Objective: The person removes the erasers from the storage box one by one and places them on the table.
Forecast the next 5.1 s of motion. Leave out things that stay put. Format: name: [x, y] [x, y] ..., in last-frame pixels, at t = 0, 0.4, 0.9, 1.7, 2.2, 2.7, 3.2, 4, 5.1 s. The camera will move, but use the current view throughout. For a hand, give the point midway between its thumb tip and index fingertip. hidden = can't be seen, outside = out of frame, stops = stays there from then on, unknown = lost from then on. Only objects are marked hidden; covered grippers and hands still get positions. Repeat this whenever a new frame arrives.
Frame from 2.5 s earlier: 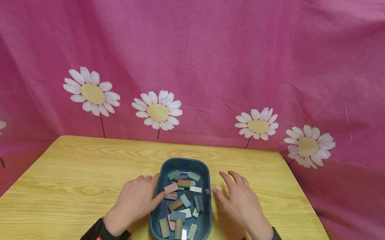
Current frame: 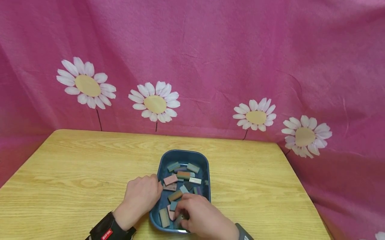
beige eraser: [179, 221] [192, 204] [226, 178] [229, 175] stops
pink rectangular eraser: [170, 179] [170, 179] [170, 179] [170, 179] [170, 179] [170, 179] [167, 182] [177, 170] [240, 171]
right hand: [180, 216] [195, 201] [228, 175] [234, 176] [208, 168] [175, 175] [169, 183] [180, 171] [239, 169]

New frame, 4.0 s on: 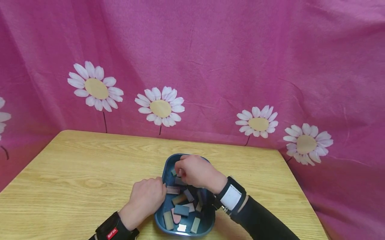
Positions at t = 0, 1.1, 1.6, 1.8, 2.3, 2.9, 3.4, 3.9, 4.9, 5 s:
pink rectangular eraser: [180, 173] [242, 175] [243, 176] stops
orange and green eraser: [187, 179] [187, 179] [187, 179] [187, 179] [187, 179] [183, 180] [197, 162] [223, 160] [226, 170] [226, 170]
right hand: [183, 174] [240, 174] [222, 163] [208, 159] [184, 170] [185, 179] [199, 163] [223, 161] [214, 155] [209, 156]

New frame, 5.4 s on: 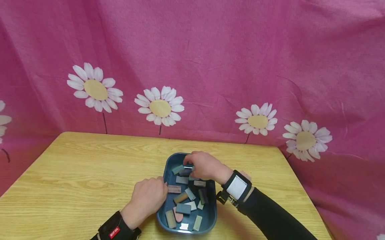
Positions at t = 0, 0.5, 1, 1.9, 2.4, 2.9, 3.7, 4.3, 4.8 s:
dark purple-grey eraser: [185, 173] [185, 173] [182, 171] [201, 151] [220, 151] [226, 161] [227, 162] stops
right hand: [191, 168] [184, 172] [185, 170] [202, 153] [220, 152] [226, 159] [199, 162] [182, 204] [181, 205]

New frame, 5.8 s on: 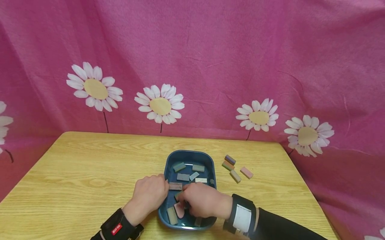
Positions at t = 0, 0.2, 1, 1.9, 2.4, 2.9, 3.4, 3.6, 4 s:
blue eraser: [186, 204] [197, 186] [228, 183] stops
purple and green eraser: [205, 193] [205, 193] [205, 193] [205, 193] [200, 195] [199, 196] [219, 179] [227, 183] [241, 194]
right hand: [189, 203] [198, 186] [226, 179] [208, 175] [200, 194] [201, 195] [220, 180] [229, 184] [239, 195]

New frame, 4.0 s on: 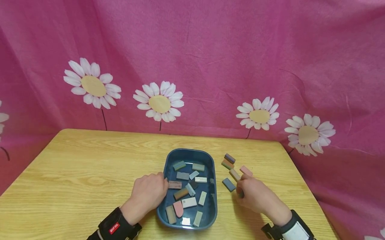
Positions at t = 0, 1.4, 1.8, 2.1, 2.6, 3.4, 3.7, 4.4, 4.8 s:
mauve-brown eraser: [175, 185] [175, 185] [175, 185] [173, 185] [173, 184] [194, 166] [218, 163] [247, 185] [248, 186]
right hand: [239, 194] [192, 176] [178, 184] [174, 182] [175, 183] [193, 167] [217, 164] [245, 184] [243, 179]

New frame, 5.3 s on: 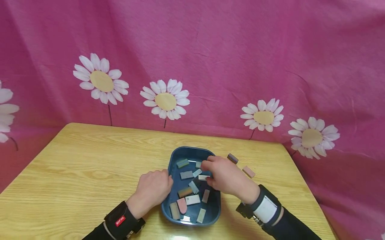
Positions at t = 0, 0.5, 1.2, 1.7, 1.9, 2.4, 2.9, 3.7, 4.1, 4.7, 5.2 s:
brown eraser: [185, 192] [185, 192] [183, 191] [184, 191] [187, 188] [223, 179] [254, 200] [263, 214] hidden hidden hidden
right hand: [207, 174] [185, 190] [186, 193] [187, 190] [191, 188] [222, 182] [251, 201] [245, 192] [208, 181] [189, 199] [192, 197]

